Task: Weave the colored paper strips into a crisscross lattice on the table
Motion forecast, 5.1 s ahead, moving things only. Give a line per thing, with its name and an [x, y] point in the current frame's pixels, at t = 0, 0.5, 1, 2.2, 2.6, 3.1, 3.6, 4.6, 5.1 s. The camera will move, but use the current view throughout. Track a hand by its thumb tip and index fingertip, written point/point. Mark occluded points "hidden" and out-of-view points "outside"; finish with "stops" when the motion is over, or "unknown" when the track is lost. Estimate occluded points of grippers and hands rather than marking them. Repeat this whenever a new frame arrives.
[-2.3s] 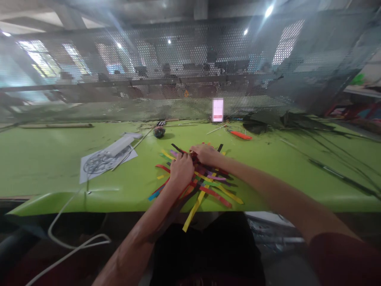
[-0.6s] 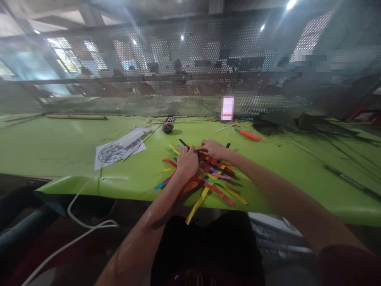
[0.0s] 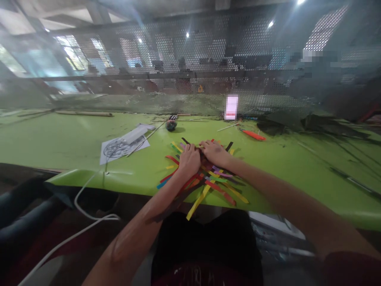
right hand: [205, 151]/[201, 150] [209, 152]/[200, 150] [215, 152]/[204, 154] unknown

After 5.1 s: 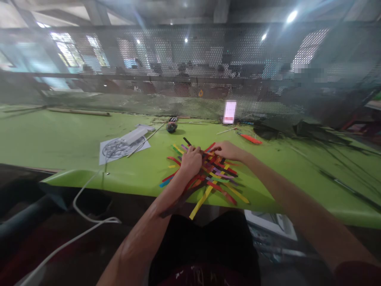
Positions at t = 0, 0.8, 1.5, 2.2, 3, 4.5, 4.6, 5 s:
woven multicolored paper strips: [202, 168] [202, 168] [202, 167] [201, 169] [201, 174] stops
right hand: [216, 151]/[209, 153] [213, 151]/[211, 156] [213, 150]/[210, 156] [214, 156]/[209, 157] [210, 157]/[207, 159] stops

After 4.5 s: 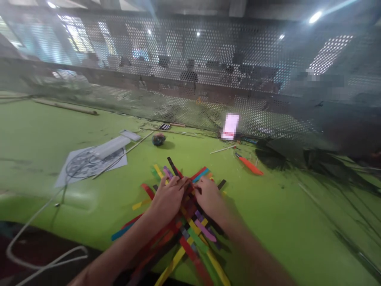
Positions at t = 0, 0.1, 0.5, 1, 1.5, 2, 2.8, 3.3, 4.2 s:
woven multicolored paper strips: [183, 213] [184, 215] [182, 213] [180, 209] [179, 205] [178, 205] [176, 205] [177, 204] [179, 203]
left hand: [180, 190]/[191, 181] [180, 191]/[191, 181] [181, 190]/[189, 186] [180, 185]/[188, 186] [179, 176]/[190, 179] [182, 177]/[191, 176] [179, 184]/[188, 177] stops

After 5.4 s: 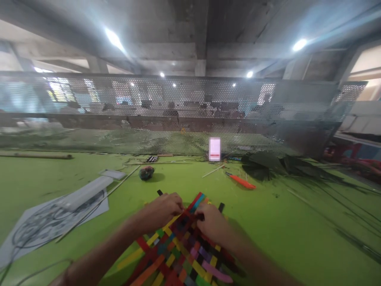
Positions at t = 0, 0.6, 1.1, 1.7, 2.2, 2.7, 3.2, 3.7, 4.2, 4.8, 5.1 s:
left hand: [180, 211]/[181, 222] [175, 211]/[184, 219] [180, 208]/[185, 212] [176, 195]/[180, 197] [180, 207]/[181, 211] [176, 210]/[180, 217] [179, 213]/[181, 216] [176, 209]/[183, 209] [178, 209]/[183, 203] [178, 208]/[180, 208] [178, 210]/[179, 209]
right hand: [200, 223]/[194, 226] [199, 222]/[194, 226] [199, 220]/[193, 223] [213, 188]/[207, 187] [209, 194]/[203, 193] [203, 201]/[197, 202] [199, 196]/[197, 193] [193, 191]/[187, 185] [193, 190]/[189, 186] [188, 192]/[184, 188] [196, 213]/[188, 212]

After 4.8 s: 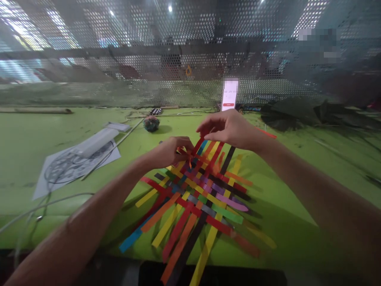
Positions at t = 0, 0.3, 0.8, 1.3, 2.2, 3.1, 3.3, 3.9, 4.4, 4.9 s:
woven multicolored paper strips: [192, 187] [191, 188] [190, 192] [189, 192] [189, 192] [191, 197] stops
left hand: [191, 156]/[193, 156] [191, 157]/[192, 157] [191, 165]/[188, 167] [187, 160]/[189, 154] [179, 189]/[184, 176] [199, 187]/[203, 175] [199, 188]/[203, 176] [204, 189]/[206, 174] [205, 189]/[207, 172] [202, 189]/[205, 178]
right hand: [202, 139]/[197, 134] [213, 159]/[205, 158] [205, 142]/[201, 139] [209, 175]/[207, 170] [205, 186]/[204, 175] [213, 187]/[205, 173] [215, 187]/[201, 174] [212, 192]/[204, 177] [213, 188]/[201, 177] [218, 169]/[207, 172]

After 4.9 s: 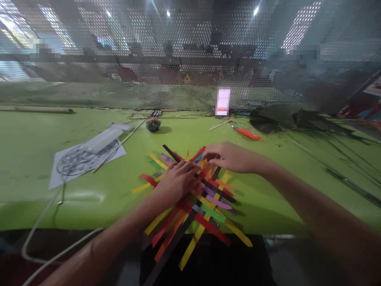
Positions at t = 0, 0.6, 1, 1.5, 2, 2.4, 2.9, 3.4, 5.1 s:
left hand: [198, 179]/[201, 171] [193, 177]/[194, 178] [176, 171]/[180, 166] [175, 178]/[177, 170] [175, 180]/[182, 165] [172, 190]/[181, 171] [152, 195]/[154, 187] [157, 196]/[155, 197] [172, 190]/[172, 194]
right hand: [211, 161]/[202, 164] [195, 166]/[190, 167] [194, 167]/[186, 160] [193, 167]/[184, 165] [194, 166]/[188, 164] [194, 168]/[181, 166] stops

